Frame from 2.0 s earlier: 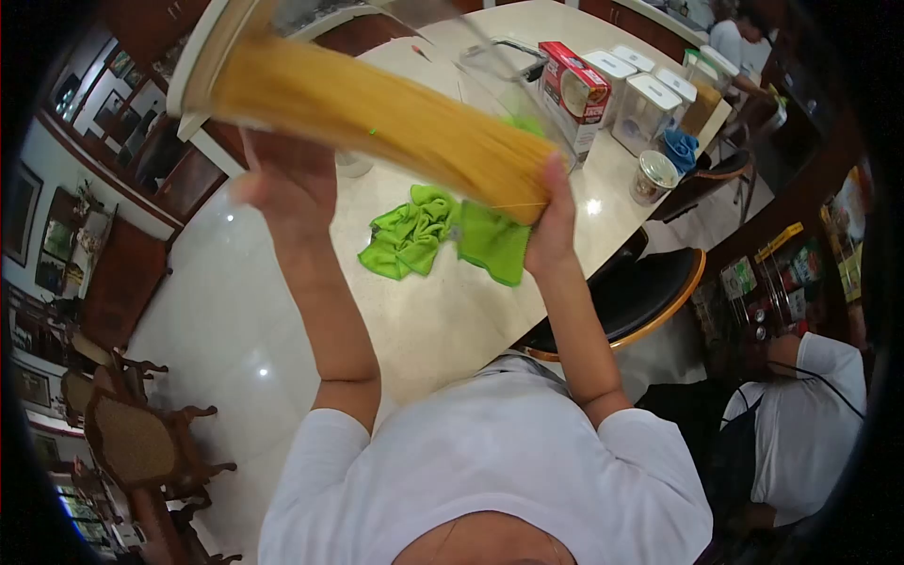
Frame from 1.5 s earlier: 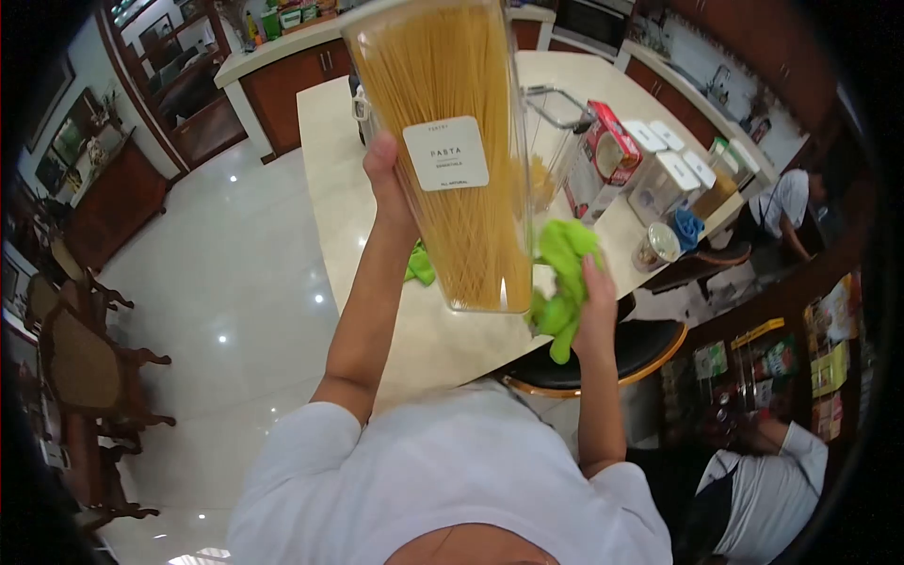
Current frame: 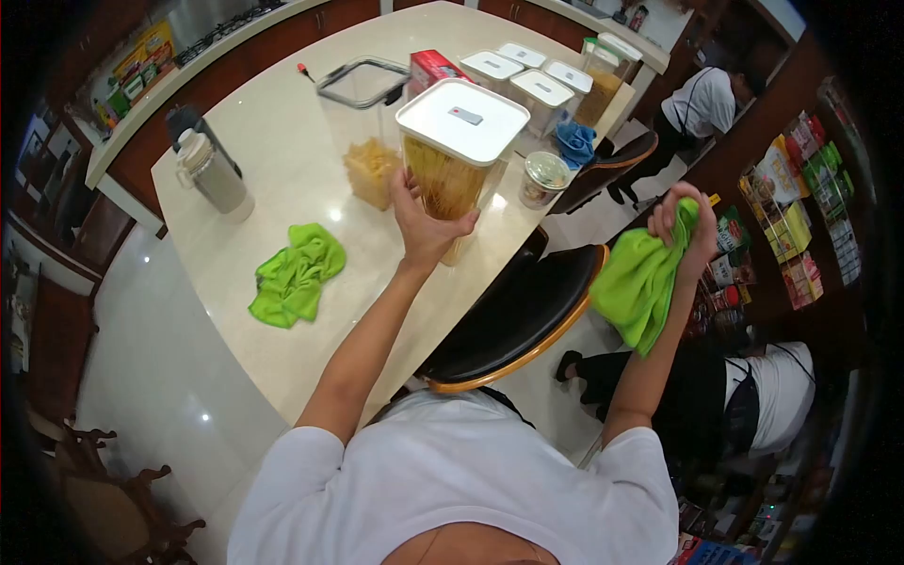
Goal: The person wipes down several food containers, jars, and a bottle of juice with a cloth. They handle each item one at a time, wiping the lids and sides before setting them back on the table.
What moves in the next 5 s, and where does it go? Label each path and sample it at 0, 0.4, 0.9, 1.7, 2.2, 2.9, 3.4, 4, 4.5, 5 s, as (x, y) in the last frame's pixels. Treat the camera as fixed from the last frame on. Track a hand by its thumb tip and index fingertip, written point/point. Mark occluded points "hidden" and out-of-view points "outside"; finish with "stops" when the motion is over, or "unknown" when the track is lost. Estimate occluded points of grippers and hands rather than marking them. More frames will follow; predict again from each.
tall spaghetti container with white lid: (452, 169) (381, 187) (299, 165) (369, 77) stops
green microfiber cloth: (640, 282) (638, 171) (423, 166) (503, 131) (392, 240) (350, 337) (376, 292) (217, 143) (352, 201) (286, 188)
tall macaroni container with white lid: (605, 82) (605, 82) (605, 82) (605, 82) (605, 82) (604, 80) (673, 86) (385, 217) (348, 264) (354, 258)
left hand: (475, 207)/(407, 160) (408, 230)/(333, 201) (319, 179)/(259, 182) (377, 123)/(334, 95) (385, 231)/(382, 222) (331, 332)/(317, 325) (351, 262)/(356, 274) (264, 179)/(262, 159) (249, 237)/(220, 139) (361, 276)/(320, 205)
right hand: (708, 197)/(676, 182) (613, 107)/(608, 96) (350, 130)/(377, 80) (482, 103)/(515, 60) (607, 102)/(625, 90) (596, 72)/(626, 67) (680, 81)/(704, 74) (377, 273)/(415, 159) (523, 183)/(563, 134) (318, 211)/(287, 178)

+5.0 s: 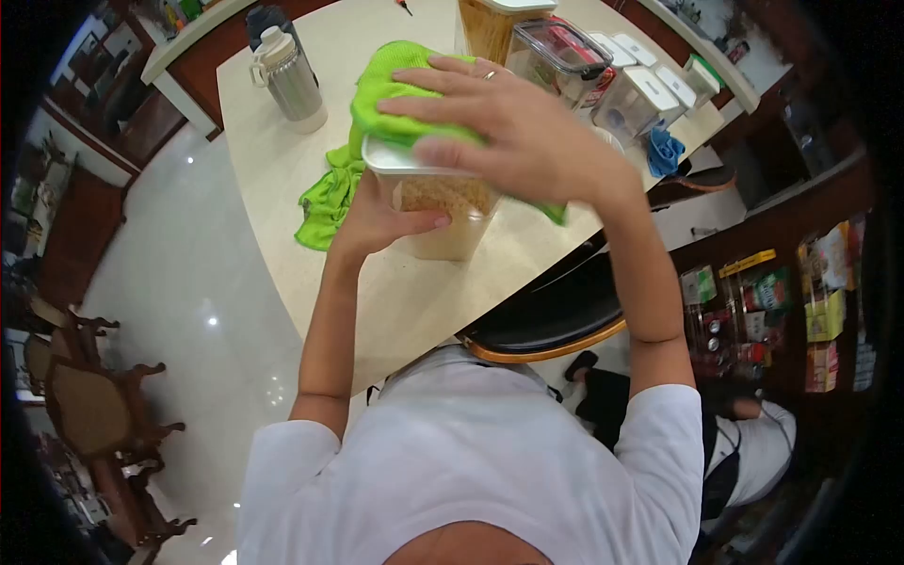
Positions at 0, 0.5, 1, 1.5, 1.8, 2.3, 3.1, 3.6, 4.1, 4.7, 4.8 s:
green microfiber cloth: (410, 99) (431, 78) (375, 121) (487, 137) (378, 144) (363, 147) (448, 147) (493, 126) (472, 125) (469, 127) (490, 125)
tall macaroni container with white lid: (438, 198) (458, 177) (455, 193) (447, 172) (451, 198) (443, 188) (459, 173) (463, 171) (468, 172) (469, 190) (470, 183)
left hand: (451, 219)/(415, 133) (451, 212)/(405, 116) (451, 222)/(407, 117) (447, 216)/(402, 113) (450, 229)/(421, 122) (450, 228)/(415, 118) (456, 219)/(405, 112) (456, 221)/(405, 112) (459, 222)/(409, 112) (462, 228)/(411, 114) (458, 228)/(420, 125)
right hand: (445, 134)/(412, 89) (458, 111)/(448, 83) (417, 139)/(392, 115) (526, 158)/(521, 141) (426, 188)/(392, 167) (372, 161)/(359, 139) (399, 76)/(412, 62) (427, 67)/(442, 45) (400, 69)/(420, 49) (514, 162)/(492, 139) (540, 160)/(516, 134)

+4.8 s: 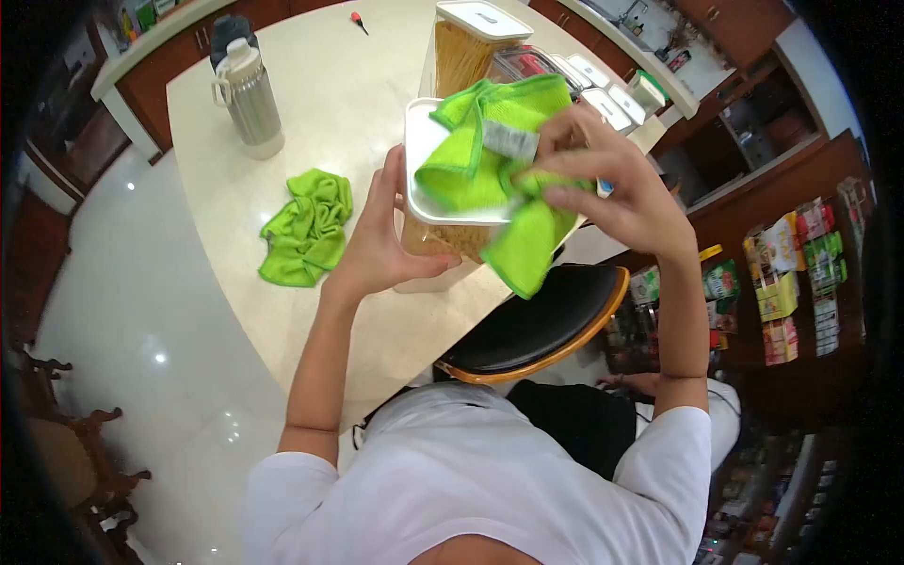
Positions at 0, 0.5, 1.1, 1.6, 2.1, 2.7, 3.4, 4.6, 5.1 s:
green microfiber cloth: (497, 162) (467, 92) (494, 158) (522, 183) (504, 135) (496, 141) (461, 167) (497, 288) (510, 104)
tall macaroni container with white lid: (449, 212) (417, 214) (398, 207) (436, 191) (432, 194) (451, 192) (427, 191) (482, 191) (478, 174)
left hand: (449, 260)/(402, 154) (440, 254)/(419, 192) (428, 265)/(415, 203) (446, 260)/(417, 192) (452, 272)/(393, 184) (459, 265)/(398, 149) (457, 261)/(401, 154) (465, 261)/(404, 151) (471, 243)/(404, 141)
right hand: (548, 198)/(525, 173) (459, 154)/(443, 135) (502, 231)/(487, 206) (509, 173)/(480, 140) (489, 194)/(500, 68) (484, 205)/(483, 53) (450, 179)/(410, 61) (503, 257)/(503, 226) (504, 95)/(490, 112)

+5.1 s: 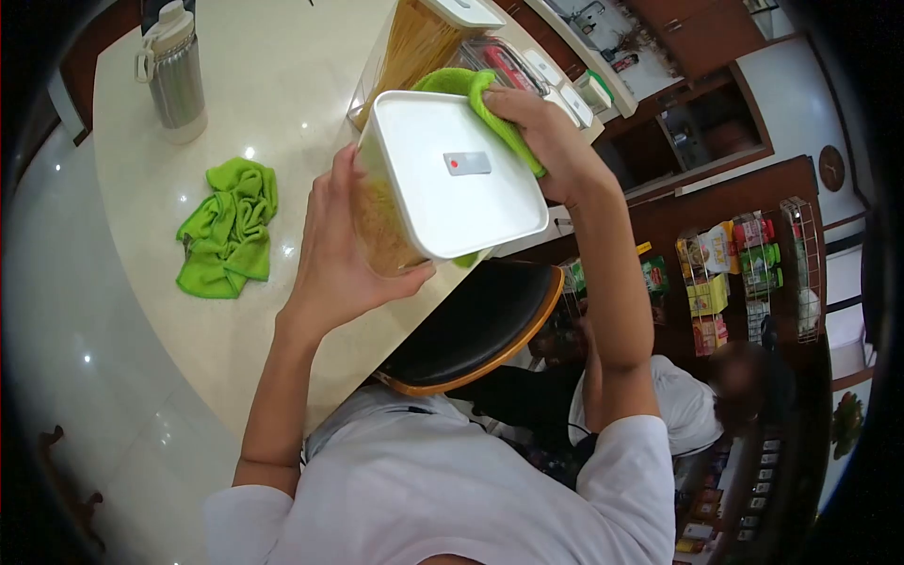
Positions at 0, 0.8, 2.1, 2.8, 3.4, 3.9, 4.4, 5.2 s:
green microfiber cloth: (487, 106) (528, 141) (522, 147) (505, 162) (464, 148) (446, 142) (432, 284) (512, 212)
tall macaroni container with white lid: (438, 184) (441, 184) (441, 181) (428, 184) (435, 189) (433, 192) (431, 191) (399, 217)
left hand: (422, 260)/(354, 138) (420, 262)/(357, 138) (420, 261)/(353, 135) (420, 256)/(356, 132) (420, 267)/(359, 136) (420, 259)/(357, 136) (428, 265)/(361, 142) (401, 298)/(346, 172)
right hand: (483, 96)/(460, 112) (501, 117)/(525, 133) (491, 141)/(518, 123) (494, 217)/(541, 133) (427, 123)/(492, 57) (426, 120)/(484, 74) (456, 219)/(434, 197) (517, 158)/(477, 141)

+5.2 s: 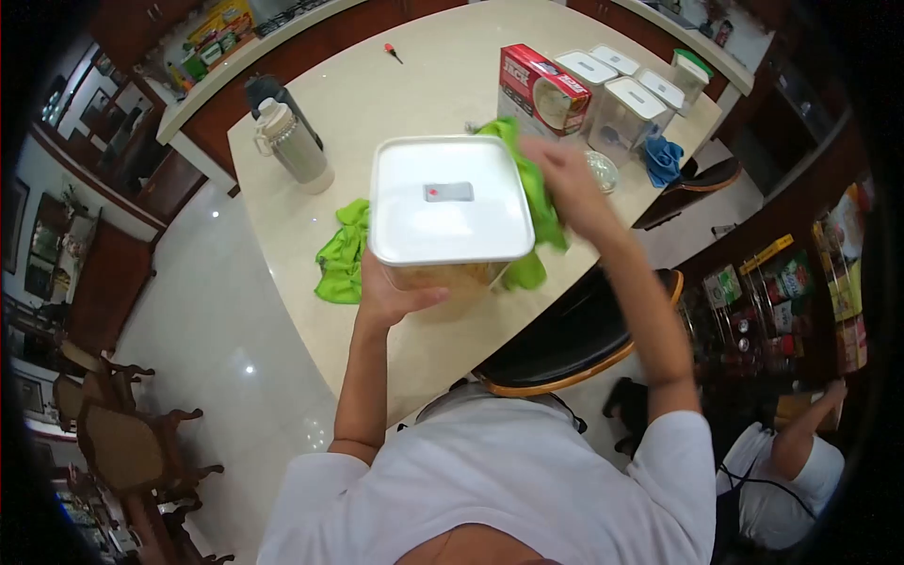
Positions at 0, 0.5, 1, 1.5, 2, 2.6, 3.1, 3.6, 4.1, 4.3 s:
green microfiber cloth: (534, 205) (445, 112) (559, 171) (493, 267) (537, 256) (463, 98) (497, 122) (529, 173) (474, 202) (394, 185)
tall macaroni container with white lid: (448, 226) (448, 244) (458, 145) (533, 127) (522, 140) (524, 145) (548, 127) (574, 114) stops
white-lidded container with blue scoop: (624, 120) (624, 120) (624, 120) (624, 120) (624, 120) (624, 120) (624, 120) (628, 120) (713, 151) (588, 211)
left hand: (442, 288)/(401, 199) (364, 219)/(394, 162) (408, 178)/(424, 89) (531, 144)/(451, 49) (546, 156)/(463, 113) (471, 111)/(452, 83) (502, 123)/(507, 121) (537, 164)/(532, 163) (459, 173)/(446, 165) (413, 186)/(397, 172)
right hand: (510, 155)/(490, 150) (397, 189)/(425, 85) (476, 237)/(506, 140) (554, 219)/(521, 198) (539, 248)/(528, 231) (576, 52)/(570, 41) (562, 67)/(562, 68) (626, 122)/(648, 99) (720, 170)/(754, 143) (593, 261)/(634, 205)

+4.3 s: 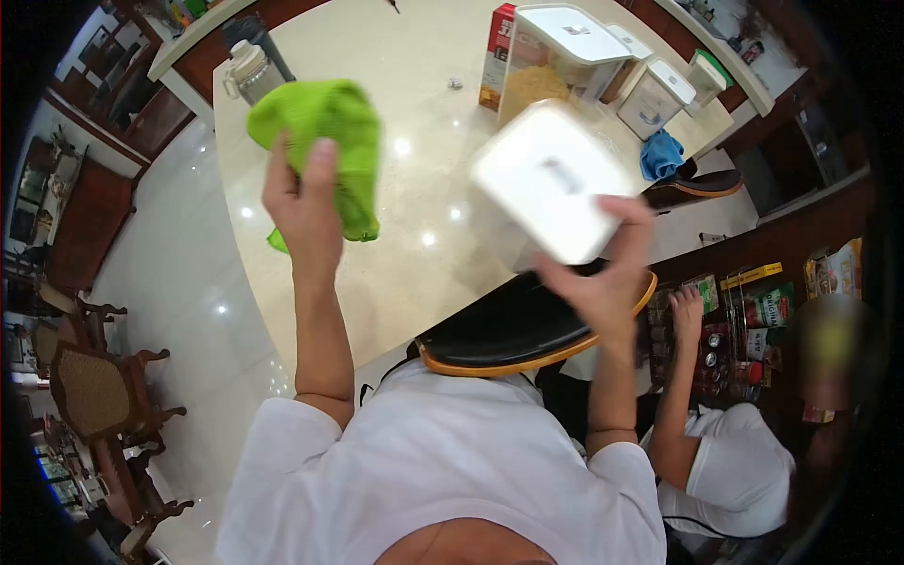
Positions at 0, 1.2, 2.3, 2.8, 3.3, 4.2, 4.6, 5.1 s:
green microfiber cloth: (325, 138) (433, 225) (480, 241) (476, 246) (386, 158) (481, 233) (488, 262) (509, 243)
white-lidded container with blue scoop: (548, 191) (428, 205) (432, 206) (429, 212) (417, 233) (437, 205) (439, 208) (433, 212)
left hand: (343, 140)/(333, 123) (454, 242)/(376, 181) (456, 256)/(390, 182) (451, 256)/(386, 176) (451, 254)/(368, 173) (458, 259)/(385, 180) stops
right hand: (548, 248)/(607, 193) (418, 229)/(422, 174) (471, 157)/(468, 145) (433, 151)/(432, 143) (383, 197)/(376, 186) (454, 263)/(468, 233) (519, 198)/(502, 174) (478, 175)/(483, 162)

